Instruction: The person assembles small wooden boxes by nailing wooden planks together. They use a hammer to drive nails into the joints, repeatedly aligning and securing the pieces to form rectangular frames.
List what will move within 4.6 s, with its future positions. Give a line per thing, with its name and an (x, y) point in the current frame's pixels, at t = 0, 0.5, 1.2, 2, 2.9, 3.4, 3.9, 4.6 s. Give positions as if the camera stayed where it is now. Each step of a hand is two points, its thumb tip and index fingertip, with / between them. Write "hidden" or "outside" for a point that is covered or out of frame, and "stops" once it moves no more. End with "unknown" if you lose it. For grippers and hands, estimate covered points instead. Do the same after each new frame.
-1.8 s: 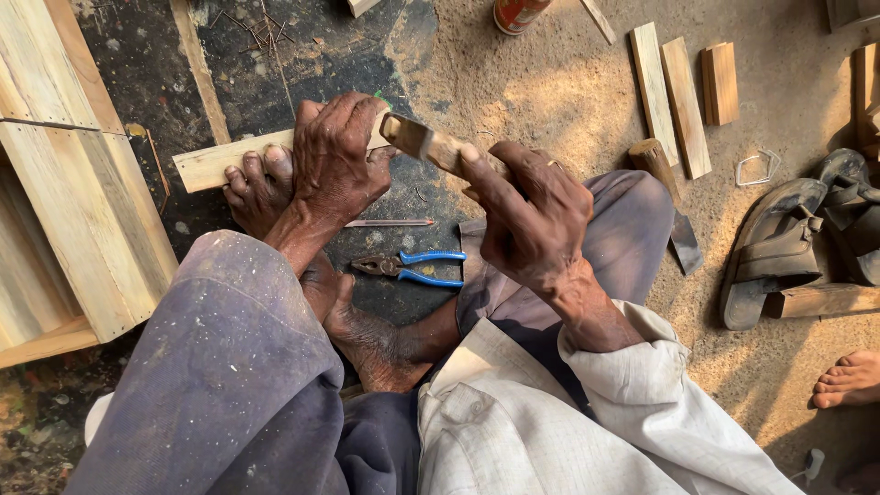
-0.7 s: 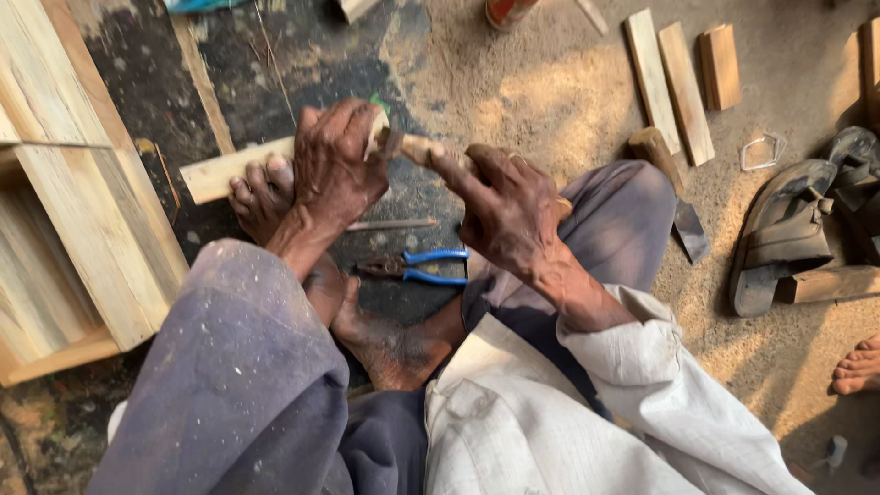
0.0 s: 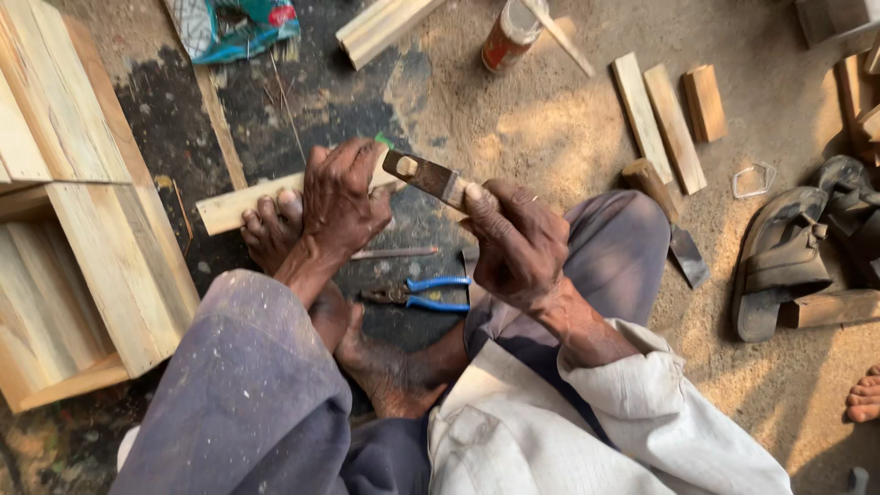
hammer with wooden handle: (447, 186) (435, 183) (433, 181) (427, 183) (447, 172) (462, 166) (476, 167) (490, 182)
small rectangular wooden frame: (293, 193) (298, 192) (295, 193) (297, 192) (318, 188) (318, 189) (324, 182) (337, 213)
left hand: (385, 178)/(384, 152) (395, 171)/(383, 144) (385, 183)/(384, 146) (395, 181)/(389, 151) (410, 181)/(405, 136) (410, 187)/(405, 143) (243, 181)/(195, 160) (266, 254)/(250, 219)
right hand: (470, 207)/(458, 188) (461, 213)/(446, 183) (456, 212)/(442, 175) (458, 214)/(441, 185) (458, 201)/(466, 164) (469, 193)/(476, 160) (462, 183)/(481, 149) (429, 205)/(430, 178)

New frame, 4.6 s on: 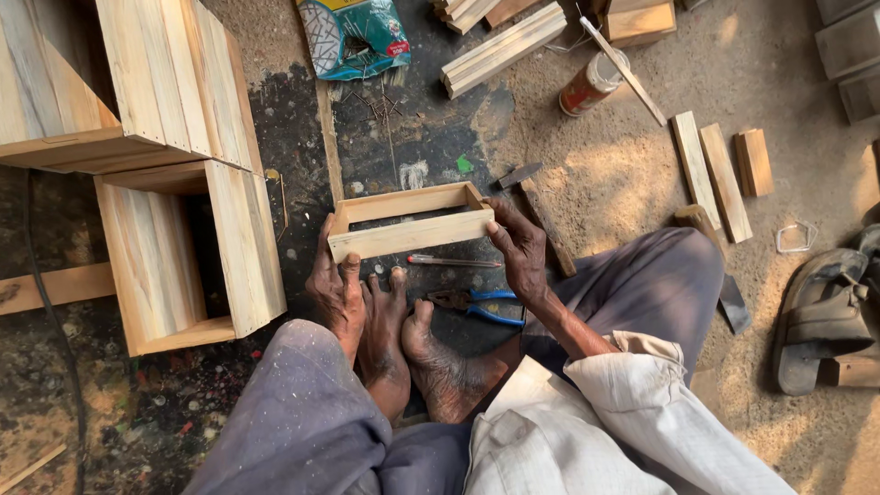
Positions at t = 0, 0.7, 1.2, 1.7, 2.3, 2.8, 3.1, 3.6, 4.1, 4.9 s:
hammer with wooden handle: (539, 213) (539, 213) (539, 213) (539, 213) (539, 213) (539, 213) (539, 213) (539, 213) (536, 195) (541, 156)
small rectangular wooden frame: (410, 223) (408, 213) (421, 186) (418, 180) (425, 176) (432, 207) (432, 205) (416, 176) stops
left hand: (350, 251)/(334, 220) (365, 249)/(340, 223) (362, 174)/(364, 164) (339, 157)/(353, 171) (347, 167)/(352, 161) (380, 230)/(358, 197) (370, 224)/(357, 193) (379, 218)/(345, 176) (446, 181)/(415, 133) (434, 182)/(414, 133)
right hand: (491, 224)/(490, 201) (491, 215)/(489, 193) (499, 132)/(485, 142) (487, 122)/(481, 140) (497, 145)/(483, 150) (502, 199)/(496, 178) (502, 198)/(499, 175) (482, 205)/(493, 163) (524, 221)/(548, 183) (535, 185)/(553, 147)

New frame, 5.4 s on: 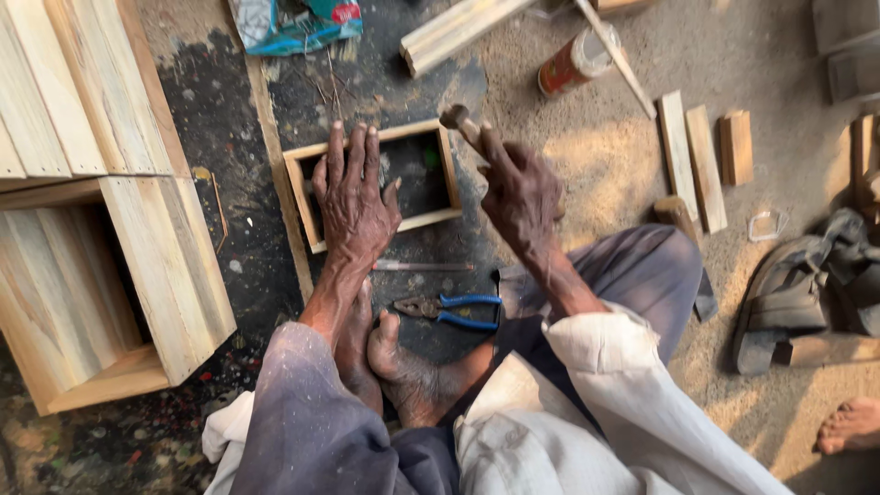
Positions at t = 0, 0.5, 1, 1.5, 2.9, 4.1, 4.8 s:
hammer with wooden handle: (473, 135) (369, 155) (347, 164) (516, 157) (524, 178) stops
small rectangular wooden frame: (373, 184) (388, 188) (392, 189) (387, 188) (382, 195) (381, 184) (383, 152)
left hand: (394, 184)/(369, 130) (404, 186)/(386, 142) (411, 184)/(386, 142) (409, 186)/(386, 139) (328, 256)/(303, 232) (299, 209)/(286, 199) (324, 203)/(287, 167)
right hand: (483, 169)/(484, 132) (405, 186)/(379, 148) (355, 181)/(329, 152) (512, 183)/(522, 133) (450, 242)/(448, 208) (457, 195)/(458, 157) (451, 194)/(460, 133)

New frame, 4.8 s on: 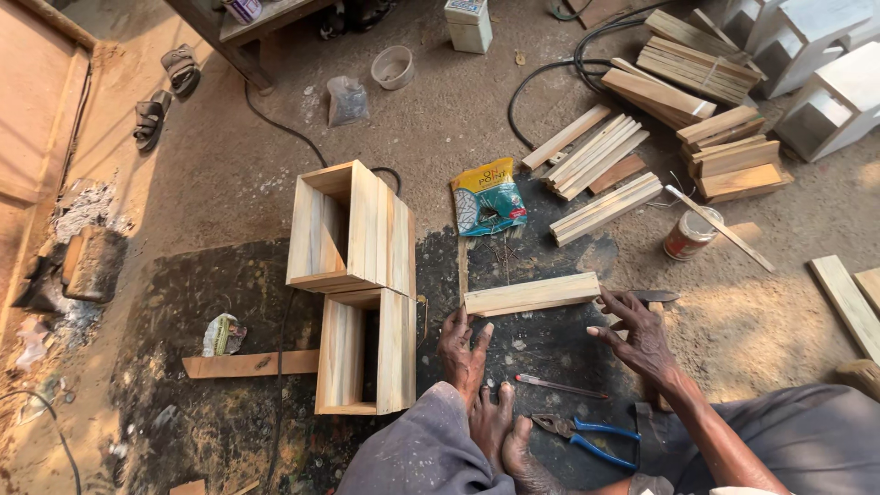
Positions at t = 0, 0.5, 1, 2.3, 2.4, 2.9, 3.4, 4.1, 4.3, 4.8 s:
small wire nail: hidden hidden hidden hidden hidden hidden hidden hidden (527, 283) (565, 277)
left hand: (488, 328)/(468, 302) (484, 323)/(463, 299) (470, 315)/(451, 293) (470, 252)/(471, 249) (471, 252)/(471, 250) (469, 254)/(468, 251) (451, 244)/(448, 241) (517, 285)/(518, 275) (524, 281)/(528, 276) (564, 278)/(569, 269)
right hand: (590, 333)/(596, 285) (597, 328)/(606, 285) (607, 329)/(614, 290) (629, 324)/(633, 295) (628, 324)/(634, 296) (625, 325)/(630, 295) (622, 325)/(631, 295) (637, 352)/(656, 307) (638, 347)/(672, 302) (635, 345)/(682, 307)

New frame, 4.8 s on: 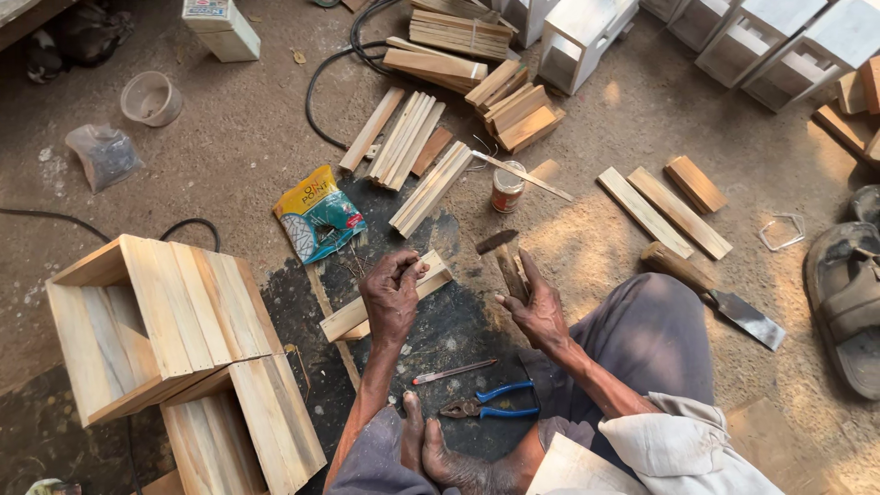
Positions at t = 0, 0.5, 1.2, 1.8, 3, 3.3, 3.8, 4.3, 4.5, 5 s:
hammer with wooden handle: (510, 269) (510, 274) (508, 274) (506, 271) (498, 265) (488, 252) (449, 246) (451, 242) stops
small wire nail: (417, 264) (417, 264) (417, 263) hidden (436, 260) (438, 259) hidden hidden hidden (443, 266)
left hand: (416, 265)/(416, 255) (412, 265)/(412, 256) (419, 261)/(415, 258) (379, 345)/(374, 343) (434, 263)/(430, 256) (435, 262)/(430, 255) (437, 261)/(424, 247) (434, 259)/(424, 252) (438, 258)/(425, 250) (456, 280)/(432, 253)
right hand: (499, 298)/(523, 249) (494, 298)/(513, 257) (499, 301)/(517, 263) (505, 298)/(517, 246) (497, 304)/(514, 263) (496, 294)/(513, 246) (488, 285)/(476, 251) (489, 284)/(472, 248) (502, 278)/(479, 247) (492, 276)/(476, 242)

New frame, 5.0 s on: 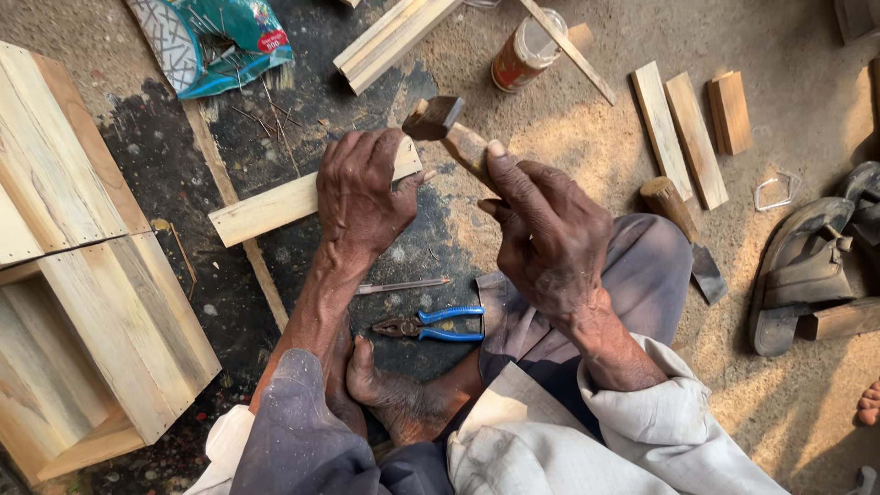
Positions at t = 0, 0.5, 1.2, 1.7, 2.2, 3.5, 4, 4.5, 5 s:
hammer with wooden handle: (466, 148) (443, 161) (477, 157) (453, 164) (453, 161) (450, 155) (469, 171) (467, 162) (450, 155)
left hand: (421, 177)/(397, 133) (411, 169)/(394, 146) (394, 166)/(390, 142) (397, 164)/(392, 153) (395, 164)/(389, 136) (407, 169)/(388, 113) (398, 171)/(380, 109) (406, 169)/(387, 110) (407, 172)/(382, 109)
right hand: (489, 200)/(490, 151) (478, 206)/(471, 160) (488, 197)/(492, 158) (475, 205)/(473, 160) (484, 208)/(470, 166) (474, 197)/(468, 154) (479, 204)/(477, 170) (481, 197)/(479, 165) (474, 195)/(462, 154)

